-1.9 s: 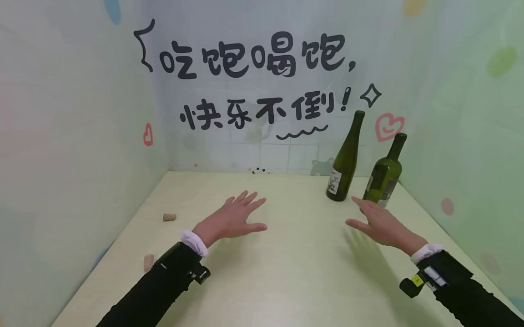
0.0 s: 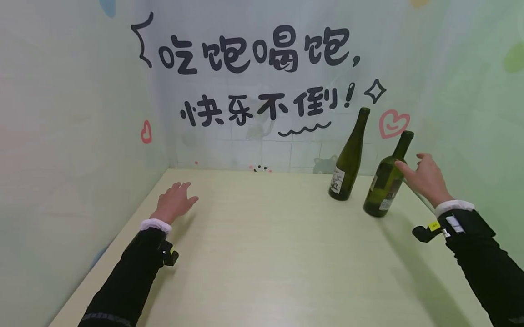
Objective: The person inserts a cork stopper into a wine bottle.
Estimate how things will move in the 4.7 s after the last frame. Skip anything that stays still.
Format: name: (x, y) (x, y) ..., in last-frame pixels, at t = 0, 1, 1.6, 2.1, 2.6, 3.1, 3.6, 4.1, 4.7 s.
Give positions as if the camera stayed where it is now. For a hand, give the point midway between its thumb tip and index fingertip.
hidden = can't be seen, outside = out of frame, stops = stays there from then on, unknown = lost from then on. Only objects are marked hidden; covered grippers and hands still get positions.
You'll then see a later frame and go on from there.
green wine bottle with rounded shoulders: (387, 177) (387, 177) (385, 174) (385, 174) (384, 175) (379, 178) (370, 181) (355, 187) (328, 196)
cork stopper: hidden hidden hidden (189, 185) (205, 173) (208, 167) (211, 164) (217, 164) (217, 161)
left hand: (193, 190) (176, 212) (178, 207) (195, 184) (211, 172) (212, 166) (214, 162) (217, 160) (217, 158)
right hand: (398, 159) (391, 156) (388, 156) (382, 160) (380, 163) (374, 165) (364, 169) (350, 172) (324, 180)

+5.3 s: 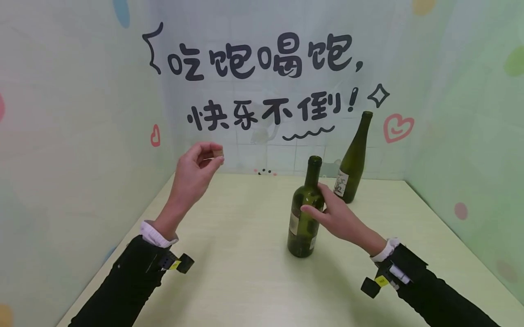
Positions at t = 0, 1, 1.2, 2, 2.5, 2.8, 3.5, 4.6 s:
green wine bottle with rounded shoulders: (306, 209) (280, 229) stops
cork stopper: (218, 154) (241, 147) (254, 149) (284, 164) (285, 166) (285, 169) stops
left hand: (220, 153) (244, 147) (256, 150) (287, 163) (287, 164) (287, 170) stops
right hand: (301, 195) (276, 216) stops

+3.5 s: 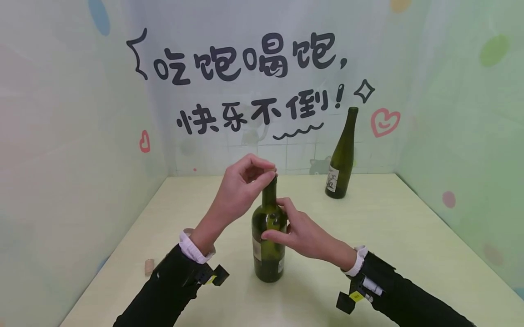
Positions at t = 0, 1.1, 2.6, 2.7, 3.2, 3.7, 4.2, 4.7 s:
green wine bottle with rounded shoulders: (269, 230) (269, 229) (270, 229) (270, 229) (269, 228) (259, 212) (241, 193) (224, 179)
cork stopper: (271, 171) (271, 170) (270, 170) (270, 170) (270, 169) (257, 157) (236, 141) (217, 130)
left hand: (269, 172) (271, 171) (256, 199) (259, 205) (266, 220) (256, 206) (239, 186) (223, 172)
right hand: (263, 218) (264, 217) (272, 222) (276, 224) (296, 229) (310, 229) (320, 231) (331, 228)

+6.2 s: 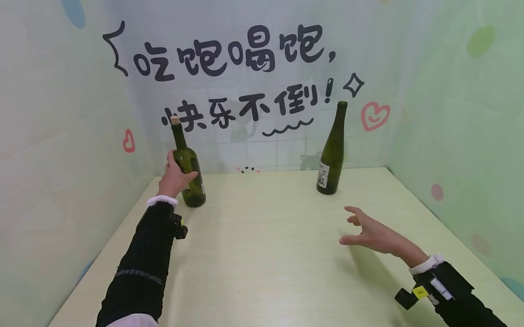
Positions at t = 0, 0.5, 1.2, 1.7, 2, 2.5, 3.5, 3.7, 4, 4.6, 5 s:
cork stopper: (131, 274) (131, 274) (131, 274) (131, 274) (131, 274) (131, 274) (147, 265) (151, 264) (155, 261) (199, 267) (218, 261)
left hand: (184, 161) (184, 160) (176, 181) (161, 214) (159, 229) (146, 249) unknown
right hand: (336, 220) (336, 219) (339, 216) (340, 211) (344, 210) (349, 208) (357, 205) (357, 204) (359, 202) (359, 192) (356, 188)

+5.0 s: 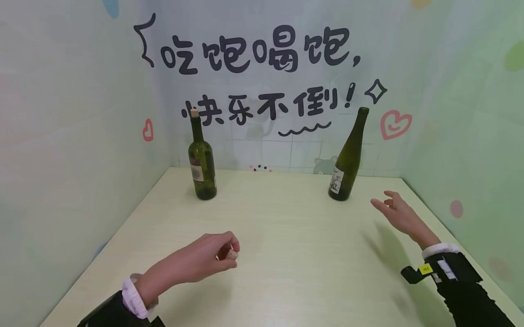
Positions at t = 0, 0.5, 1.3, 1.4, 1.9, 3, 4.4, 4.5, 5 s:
tapered green wine bottle: (348, 158) (348, 158) (348, 158) (348, 158) (348, 158) (347, 159) (321, 180) (318, 183) (307, 196)
cork stopper: (232, 255) (258, 233) (287, 192) (287, 188) (298, 161) (289, 138) (278, 138) (278, 137) (275, 134)
left hand: (234, 255) (260, 233) (288, 192) (289, 188) (298, 161) (290, 139) (280, 137) (279, 136) (276, 133)
right hand: (371, 196) (365, 183) (352, 155) (351, 154) (353, 143) (346, 136) (318, 159) (316, 161) (304, 175)

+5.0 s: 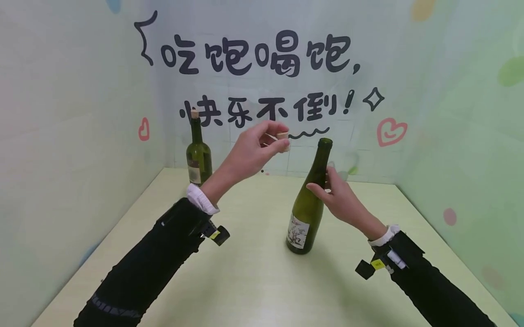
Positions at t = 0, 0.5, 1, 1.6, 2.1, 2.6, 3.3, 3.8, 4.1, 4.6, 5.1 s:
tapered green wine bottle: (308, 201) (299, 215) (290, 223) (284, 229) (282, 234) stops
cork stopper: (282, 140) (278, 139) (277, 137) (284, 135) (291, 141) (291, 149) (291, 157) stops
left hand: (284, 139) (278, 138) (278, 136) (285, 133) (291, 139) (292, 146) (291, 156) (292, 161) stops
right hand: (306, 180) (296, 193) (287, 201) (279, 205) (275, 210) stops

